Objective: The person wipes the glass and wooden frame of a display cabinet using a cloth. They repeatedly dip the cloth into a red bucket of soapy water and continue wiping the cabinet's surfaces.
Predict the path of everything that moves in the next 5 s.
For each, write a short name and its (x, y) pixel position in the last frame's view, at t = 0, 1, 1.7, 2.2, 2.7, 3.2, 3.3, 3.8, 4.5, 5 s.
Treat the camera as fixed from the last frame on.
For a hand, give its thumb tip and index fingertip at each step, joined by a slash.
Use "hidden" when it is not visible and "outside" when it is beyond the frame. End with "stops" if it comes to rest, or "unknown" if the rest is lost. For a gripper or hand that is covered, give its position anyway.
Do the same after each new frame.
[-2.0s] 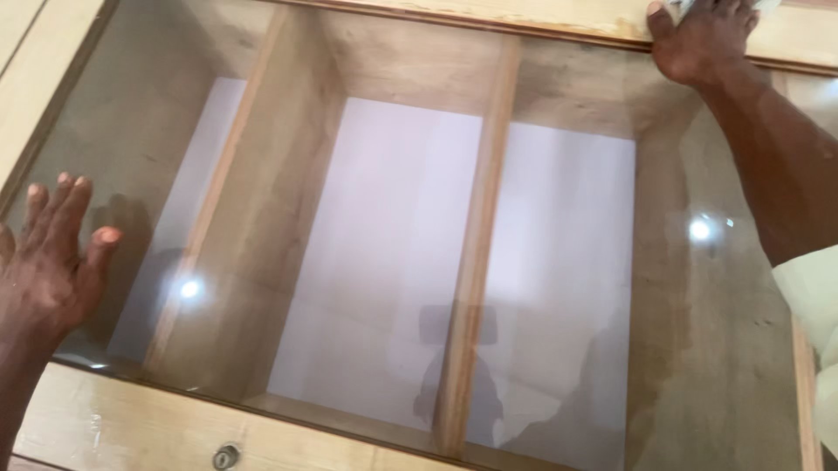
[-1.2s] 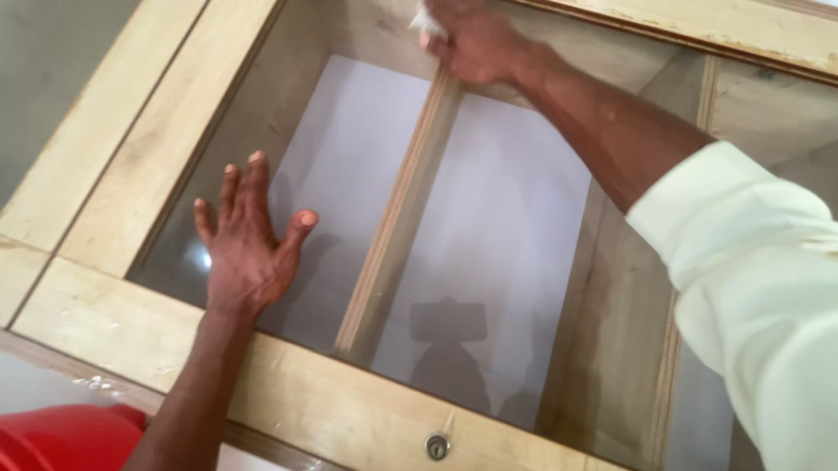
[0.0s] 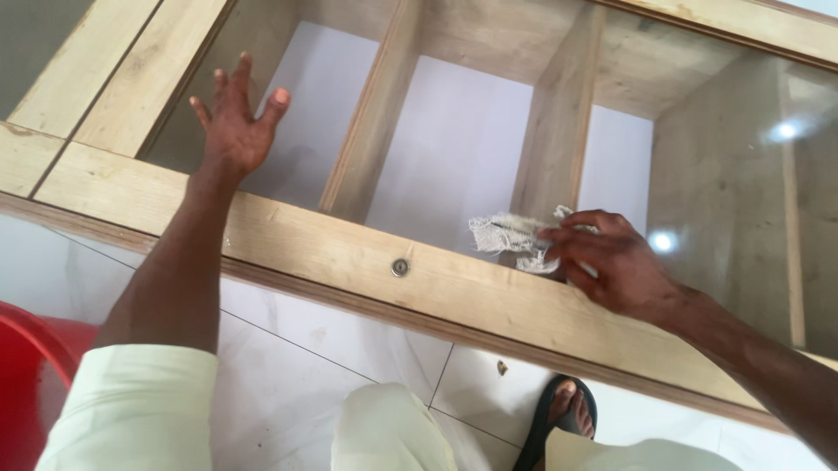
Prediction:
white cleaning cloth: (513, 237) (588, 188) (312, 78) (168, 103) (291, 11) outside outside outside outside (319, 297)
left hand: (286, 93)/(238, 53) (236, 178)/(184, 149) (206, 173)/(158, 151) (174, 174)/(114, 153) (223, 163)/(162, 136) (173, 124)/(114, 109) (175, 126)/(113, 111) (171, 126)/(100, 108) outside/(0, 268) (70, 265)/(115, 246)
right hand: (567, 270)/(554, 261) (602, 223)/(608, 210) (363, 111)/(326, 78) (228, 125)/(166, 117) (351, 48)/(293, 20) unknown

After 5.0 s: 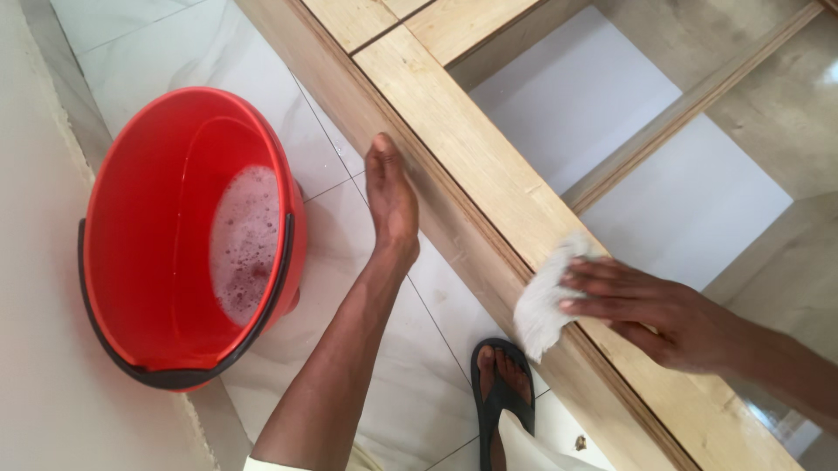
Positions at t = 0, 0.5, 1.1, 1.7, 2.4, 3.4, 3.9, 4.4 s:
white cleaning cloth: (550, 298) (412, 62) (656, 406) (626, 317) (493, 146) (492, 35) outside (499, 5)
left hand: (382, 144)/(385, 139) (388, 161)/(396, 154) (532, 199)/(508, 153) (518, 205)/(502, 162) (470, 191)/(420, 151) (500, 75)/(446, 21) (511, 78)/(460, 27) (524, 68)/(471, 28)
right hand: (596, 315)/(553, 293) (395, 103)/(398, 61) (630, 453)/(623, 404) (654, 337)/(627, 295) (474, 206)/(473, 146) unknown

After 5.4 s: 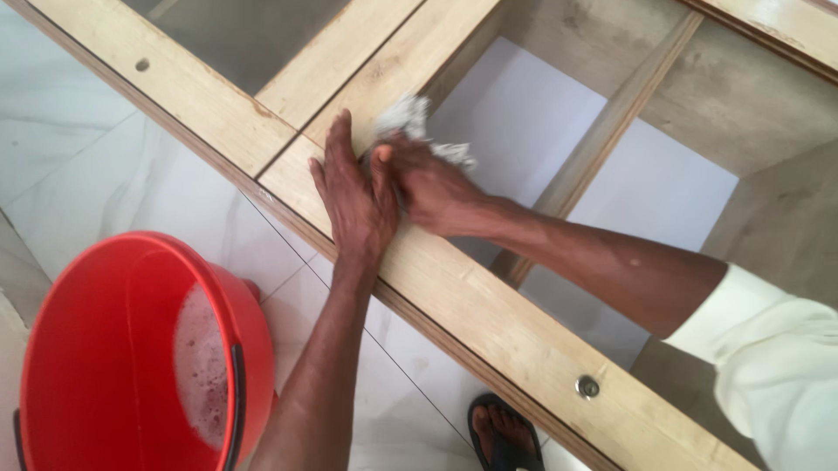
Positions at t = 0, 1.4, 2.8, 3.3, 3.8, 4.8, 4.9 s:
white cleaning cloth: (416, 128) (830, 201) (528, 106) (501, 46) (494, 25) outside outside
left hand: (388, 148)/(343, 114) (491, 231)/(447, 173) (487, 232)/(441, 161) (490, 227)/(437, 161) (481, 218)/(427, 156) (690, 385)/(658, 358) (679, 365)/(644, 351)
right hand: (417, 174)/(393, 145) outside (569, 142)/(541, 105) (535, 56)/(505, 41) (506, 43)/(502, 10) outside outside

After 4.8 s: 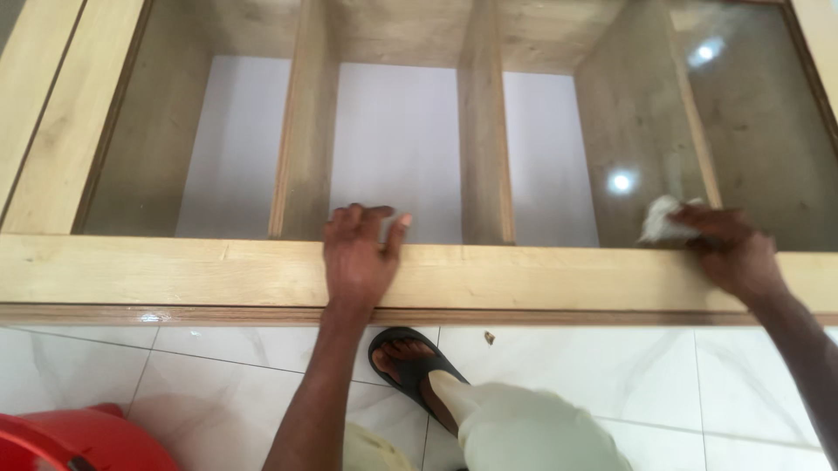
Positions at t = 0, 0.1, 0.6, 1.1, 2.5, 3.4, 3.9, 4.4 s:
white cleaning cloth: (666, 220) (712, 200) (438, 220) (491, 147) (556, 60) (513, 16) (328, 142) (273, 36)
left hand: (410, 218)/(392, 216) (399, 211)/(385, 218) (391, 215)/(380, 218) (346, 216)/(311, 197) (332, 215)/(279, 189) (301, 188)/(249, 175) (256, 171)/(201, 158) (250, 167)/(198, 156)
right hand: (690, 235)/(670, 217) (724, 221)/(719, 199) (473, 234)/(442, 215) (503, 163)/(499, 148) (556, 92)/(557, 73) (508, 50)/(507, 26) (380, 135)/(344, 132) (324, 79)/(302, 61)

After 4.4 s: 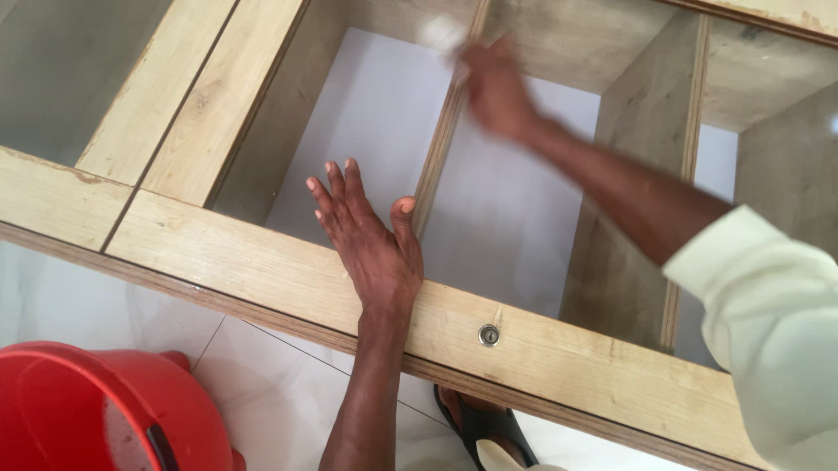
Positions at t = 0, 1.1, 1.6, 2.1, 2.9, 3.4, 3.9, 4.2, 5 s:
white cleaning cloth: (443, 34) (351, 97) (302, 19) (359, 235) outside outside outside (759, 279) (705, 255)
left hand: (409, 197)/(350, 164) (287, 195)/(230, 178) (288, 193)/(222, 175) (279, 197)/(215, 180) (577, 291)/(549, 298) (561, 282)/(529, 297) (636, 276)/(608, 274) (826, 340)/(779, 254) (802, 310)/(730, 230)
right hand: (480, 91)/(464, 68) (392, 106)/(356, 85) (323, 27)/(297, 2) (400, 264)/(357, 253) outside outside outside (801, 321)/(784, 292) (753, 291)/(727, 256)

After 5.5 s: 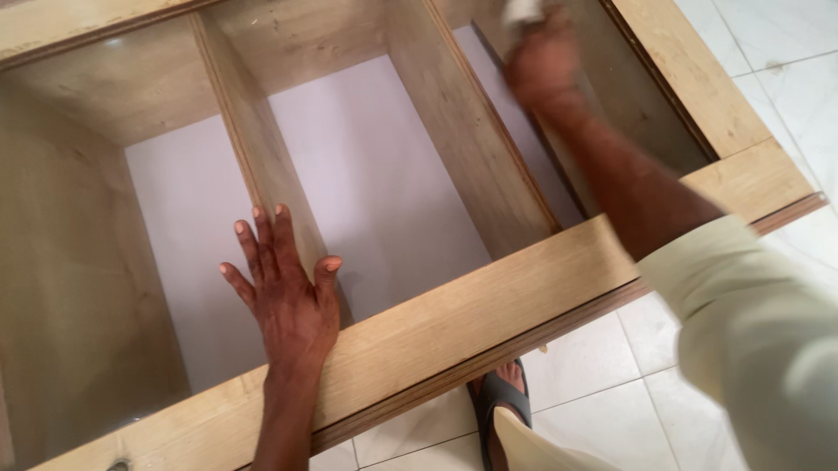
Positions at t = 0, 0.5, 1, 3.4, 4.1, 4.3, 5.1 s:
white cleaning cloth: (521, 12) (405, 66) (356, 34) (213, 29) (463, 101) outside outside
left hand: (333, 256)/(280, 211) (339, 240)/(289, 197) (346, 189)/(292, 156) (180, 318)/(118, 294) (195, 323)/(127, 292) (223, 313)/(152, 278) (362, 290)/(305, 244)
right hand: (524, 53)/(529, 35) (465, 68)/(435, 55) (407, 68)/(371, 57) (226, 34)/(203, 26) (510, 104)/(487, 98) (513, 6)/outside (619, 29)/(592, 12)

